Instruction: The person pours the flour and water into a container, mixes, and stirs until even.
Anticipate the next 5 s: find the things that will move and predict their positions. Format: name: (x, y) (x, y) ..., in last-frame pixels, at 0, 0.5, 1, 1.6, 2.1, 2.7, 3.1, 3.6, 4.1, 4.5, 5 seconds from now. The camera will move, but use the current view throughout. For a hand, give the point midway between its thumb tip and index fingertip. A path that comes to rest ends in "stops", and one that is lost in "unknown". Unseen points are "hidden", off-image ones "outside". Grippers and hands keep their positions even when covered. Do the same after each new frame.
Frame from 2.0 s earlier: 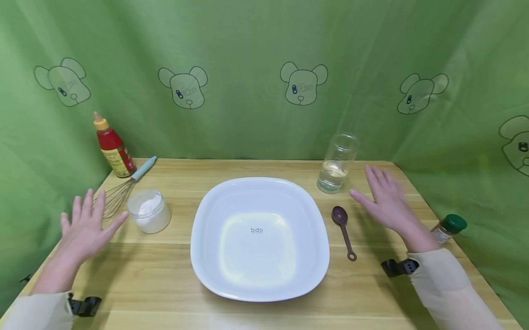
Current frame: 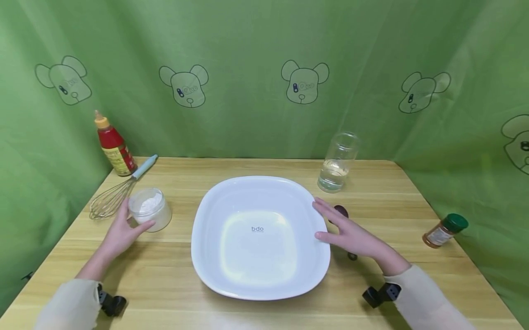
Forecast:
small clear jar of flour: (150, 210) (150, 210) (150, 209) (146, 203) (150, 185) (189, 181) (212, 185) (225, 195) (229, 199) (231, 202) (236, 205)
left hand: (156, 206) (159, 206) (161, 205) (158, 197) (164, 179) (204, 182) (224, 187) (239, 196) (244, 204) (245, 207) (249, 211)

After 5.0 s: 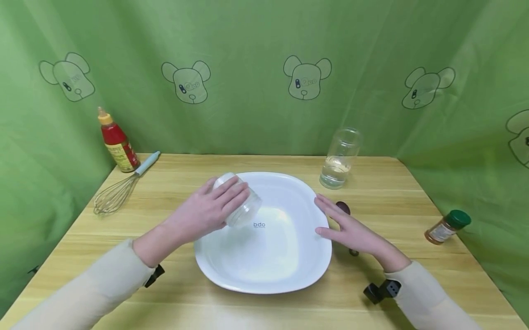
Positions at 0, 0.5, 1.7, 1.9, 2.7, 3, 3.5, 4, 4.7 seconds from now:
small clear jar of flour: (238, 201) (238, 201) (238, 201) (237, 200) (239, 205) (238, 204) (232, 193) (221, 186) (179, 165)
left hand: (251, 207) (251, 207) (251, 208) (252, 208) (250, 209) (249, 205) (244, 192) (232, 182) (188, 162)

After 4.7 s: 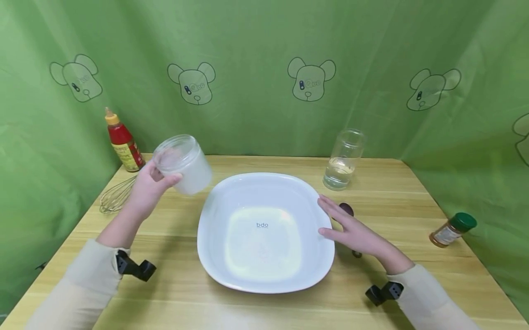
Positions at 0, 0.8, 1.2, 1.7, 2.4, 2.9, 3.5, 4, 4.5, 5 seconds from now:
small clear jar of flour: (184, 165) (165, 177) (167, 184) (169, 190) (172, 194) stops
left hand: (192, 162) (176, 172) (178, 180) (181, 185) (181, 189) (181, 190) (164, 181) (212, 201) (221, 206) (223, 208)

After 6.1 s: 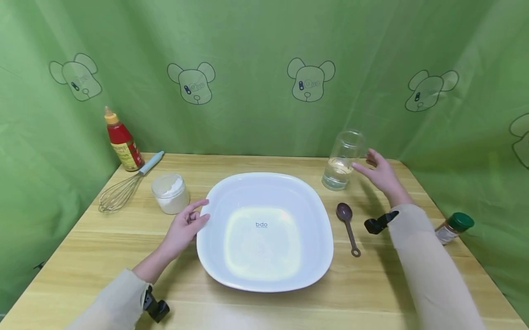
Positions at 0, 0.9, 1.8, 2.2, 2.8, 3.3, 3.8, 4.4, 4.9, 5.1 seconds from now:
tall clear water glass: (343, 160) (343, 160) (345, 159) (349, 150) (327, 171) (313, 182) (310, 189) (310, 192) stops
right hand: (374, 155) (362, 147) (361, 145) (358, 139) (332, 167) (319, 182) (310, 189) (307, 193) (304, 197) (303, 197)

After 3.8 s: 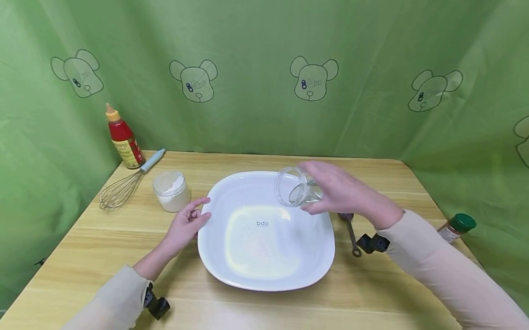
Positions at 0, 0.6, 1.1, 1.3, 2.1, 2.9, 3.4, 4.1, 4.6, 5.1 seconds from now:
tall clear water glass: (312, 189) (313, 192) (312, 194) (312, 194) hidden (305, 193) (303, 193) stops

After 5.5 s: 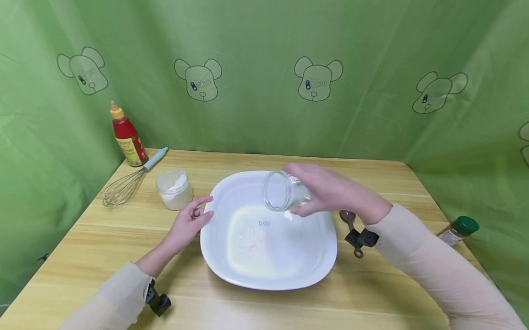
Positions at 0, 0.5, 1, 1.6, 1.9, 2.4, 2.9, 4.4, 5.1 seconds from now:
tall clear water glass: (303, 191) (310, 174) (336, 153) (357, 147) (359, 149) (353, 161) (351, 164) (354, 167) (355, 167)
right hand: (300, 192) (313, 174) (341, 148) (365, 134) (370, 136) (369, 142) (365, 149) (372, 155) (384, 162)

